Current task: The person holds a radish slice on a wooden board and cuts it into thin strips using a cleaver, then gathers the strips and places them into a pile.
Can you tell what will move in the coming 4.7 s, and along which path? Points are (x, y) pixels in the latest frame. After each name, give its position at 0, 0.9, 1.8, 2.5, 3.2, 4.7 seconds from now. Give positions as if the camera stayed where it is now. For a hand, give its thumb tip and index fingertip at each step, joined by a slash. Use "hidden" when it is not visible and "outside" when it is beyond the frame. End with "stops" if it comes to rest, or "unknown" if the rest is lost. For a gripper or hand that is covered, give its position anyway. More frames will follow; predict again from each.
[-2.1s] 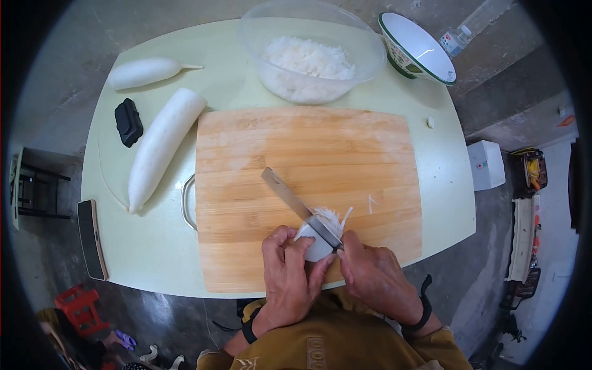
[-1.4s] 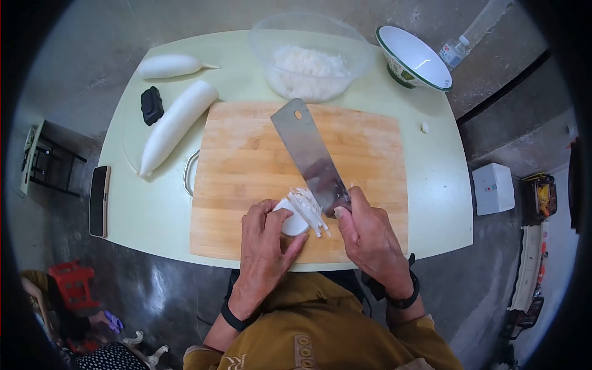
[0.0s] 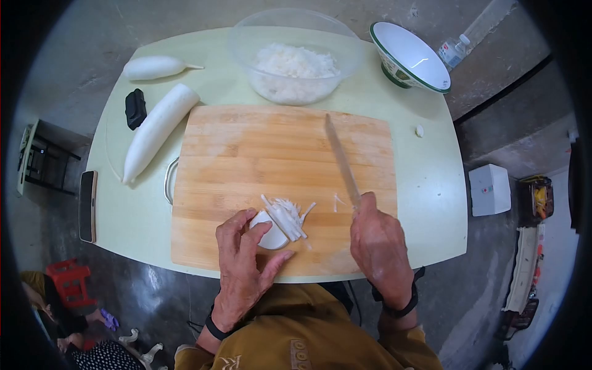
steel cleaver with black handle: (343, 165) (260, 215) (288, 173) (369, 145) (377, 154) (283, 220)
small pile of thin radish strips: (288, 216) (284, 216) hidden (281, 201) (289, 209) (289, 209)
flat white radish slice: (269, 233) (268, 246) hidden (264, 238) (271, 233) (264, 226)
left hand: (286, 253)/(265, 225) (282, 257)/(265, 237) (227, 186)/(279, 170) (232, 165)/(283, 163) (265, 229)/(265, 212) (276, 239)/(266, 237)
right hand: (358, 219)/(362, 212) (308, 255)/(307, 240) (324, 227)/(308, 223) (381, 195)/(372, 187) (383, 210)/(374, 206) (325, 277)/(326, 266)

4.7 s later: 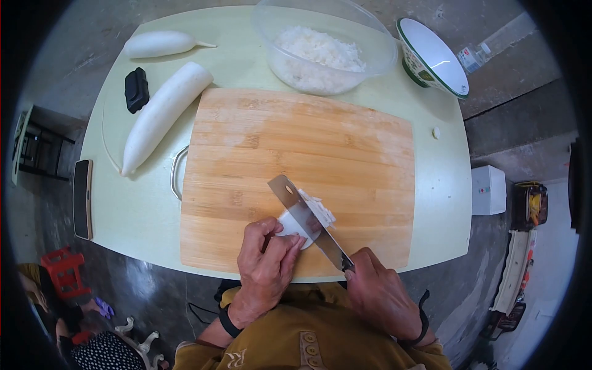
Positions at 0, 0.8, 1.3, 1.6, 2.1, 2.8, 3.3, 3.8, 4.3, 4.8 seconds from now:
steel cleaver with black handle: (308, 220) (301, 215) (287, 199) (297, 204) (297, 207) (310, 226) (305, 213) (304, 214) (303, 220) (299, 216)
right hand: (350, 279)/(353, 269) (338, 270)/(346, 262) (324, 263)/(332, 249) (333, 267)/(341, 255) (337, 273)/(345, 261) (344, 280)/(353, 274) (339, 273)/(346, 263) (337, 270)/(347, 267) (341, 282)/(349, 275) (338, 275)/(344, 268)

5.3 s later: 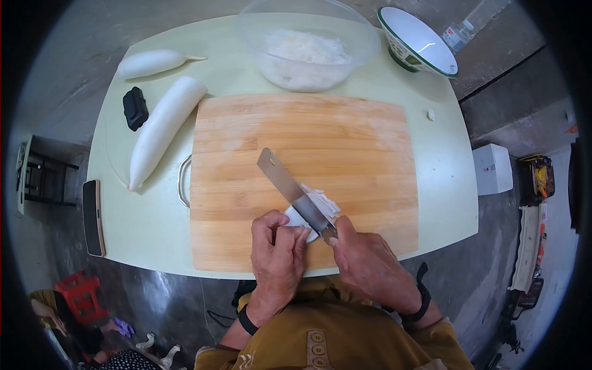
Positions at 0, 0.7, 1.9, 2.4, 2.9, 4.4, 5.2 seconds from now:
steel cleaver with black handle: (297, 196) (300, 207) (300, 198) (299, 207) (303, 212) (299, 202) (295, 206)
right hand: (336, 257)/(341, 240) (340, 268)/(347, 258) (337, 254)/(344, 244) (342, 266)/(348, 257) (345, 268)/(350, 259) (338, 264)/(346, 252) (338, 265)/(342, 251)

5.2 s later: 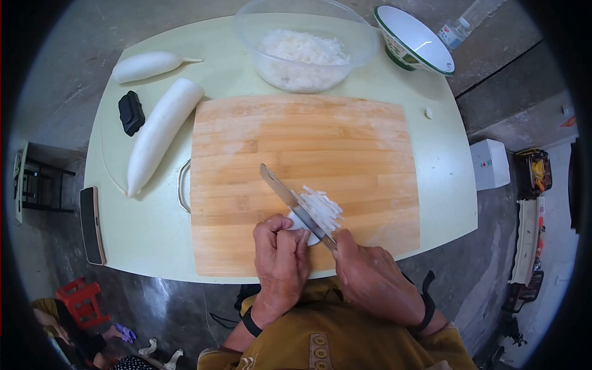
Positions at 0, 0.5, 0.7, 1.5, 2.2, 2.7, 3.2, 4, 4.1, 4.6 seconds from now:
steel cleaver with black handle: (298, 208) (303, 194) (300, 202) (299, 209) (299, 202) (309, 218) (294, 197) (301, 211) (307, 218) (297, 204)
right hand: (342, 266)/(346, 252) (339, 258)/(348, 244) (339, 260)/(349, 249) (339, 264)/(345, 253) (338, 260)/(347, 248) (349, 277)/(355, 266) (332, 257)/(338, 242) (340, 268)/(348, 259) (346, 275)/(353, 267) (334, 257)/(341, 247)

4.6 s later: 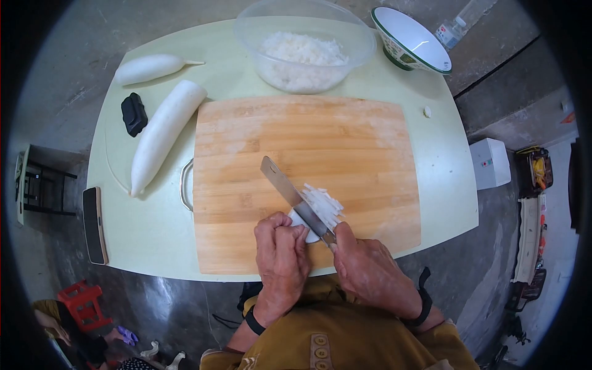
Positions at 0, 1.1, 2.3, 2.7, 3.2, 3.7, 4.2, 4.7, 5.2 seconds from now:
steel cleaver with black handle: (298, 201) (304, 213) (302, 205) (310, 217) (290, 188) (301, 198) (313, 219) (292, 193) (301, 202)
right hand: (335, 253)/(342, 243) (346, 274)/(352, 261) (338, 262)/(346, 253) (345, 273)/(354, 266) (324, 240)/(333, 229) (337, 256)/(346, 245) (347, 276)/(356, 268) (328, 252)/(335, 237) (337, 260)/(347, 248)

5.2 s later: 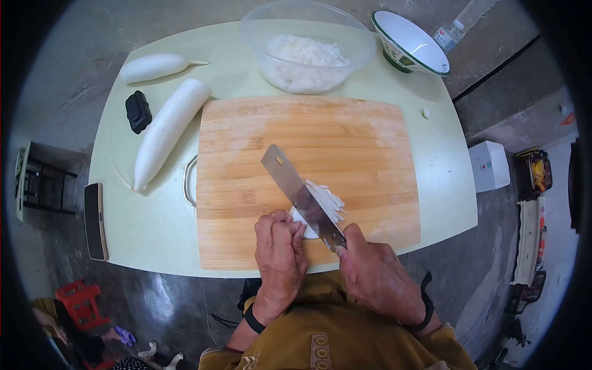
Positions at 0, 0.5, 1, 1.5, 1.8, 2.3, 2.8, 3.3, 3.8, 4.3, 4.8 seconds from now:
steel cleaver with black handle: (303, 197) (313, 217) (290, 190) (304, 192) (301, 200) (309, 212) (288, 190) (294, 190) (298, 198) (310, 216) (303, 192)
right hand: (339, 254)/(348, 243) (349, 274)/(357, 266) (327, 248)/(333, 236) (339, 249)/(348, 240) (337, 259)/(346, 249) (349, 272)/(355, 263) (323, 245)/(331, 233) (328, 244)/(339, 234) (335, 255)/(341, 241) (346, 272)/(353, 261) (336, 249)/(344, 239)

